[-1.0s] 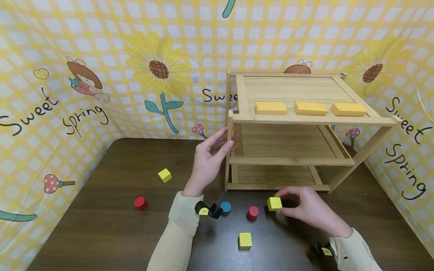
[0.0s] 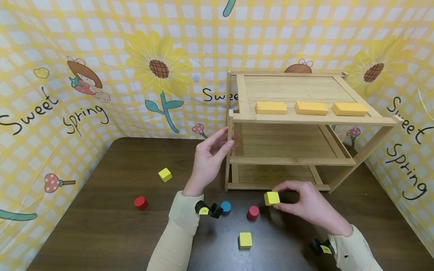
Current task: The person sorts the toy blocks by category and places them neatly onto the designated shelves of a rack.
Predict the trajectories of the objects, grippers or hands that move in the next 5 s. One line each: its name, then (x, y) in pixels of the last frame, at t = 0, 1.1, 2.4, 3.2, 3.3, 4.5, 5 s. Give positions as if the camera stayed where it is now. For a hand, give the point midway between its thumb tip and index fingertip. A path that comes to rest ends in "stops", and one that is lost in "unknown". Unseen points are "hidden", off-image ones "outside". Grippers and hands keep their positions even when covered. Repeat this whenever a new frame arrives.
yellow cube: (272, 198) (275, 188) (285, 175) (282, 168) (281, 167) (271, 154) (266, 150)
right hand: (266, 198) (269, 187) (281, 176) (278, 169) (278, 168) (266, 154) (262, 151)

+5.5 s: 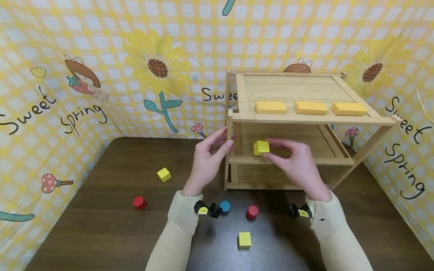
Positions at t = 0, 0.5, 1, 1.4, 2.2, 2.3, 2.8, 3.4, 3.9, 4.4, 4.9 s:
right hand: (257, 148) (255, 147) (254, 148) (254, 148) (259, 153) (259, 154) (258, 165) (255, 177) (250, 189) (245, 202) (240, 214)

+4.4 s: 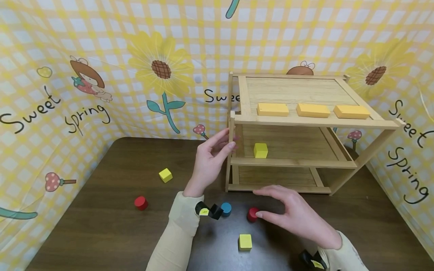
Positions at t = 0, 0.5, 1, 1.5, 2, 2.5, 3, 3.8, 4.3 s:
right hand: (247, 203) (242, 215) (240, 228) (239, 237) stops

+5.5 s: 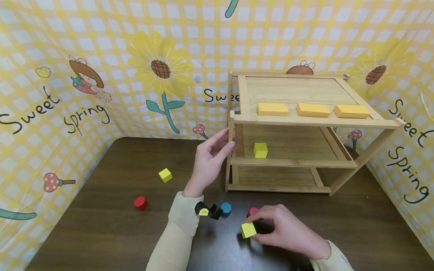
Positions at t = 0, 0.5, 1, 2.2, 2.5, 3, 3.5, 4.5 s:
yellow cube: (248, 230) (252, 218) (259, 204) (280, 186) (285, 182) (288, 175) (289, 170) (292, 162)
right hand: (241, 227) (246, 215) (254, 203) (275, 187) (280, 183) (284, 176) (285, 172) (288, 163)

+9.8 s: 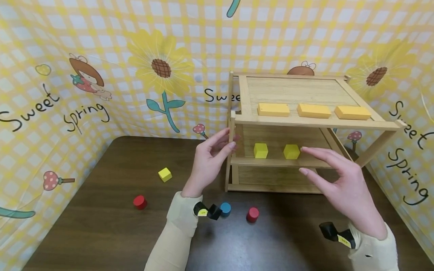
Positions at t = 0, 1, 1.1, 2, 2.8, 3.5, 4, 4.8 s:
left hand: (226, 136) (185, 128) (181, 129) (159, 137) (161, 166) (162, 169) stops
right hand: (294, 161) (369, 142) (379, 141) (378, 136) (369, 137) stops

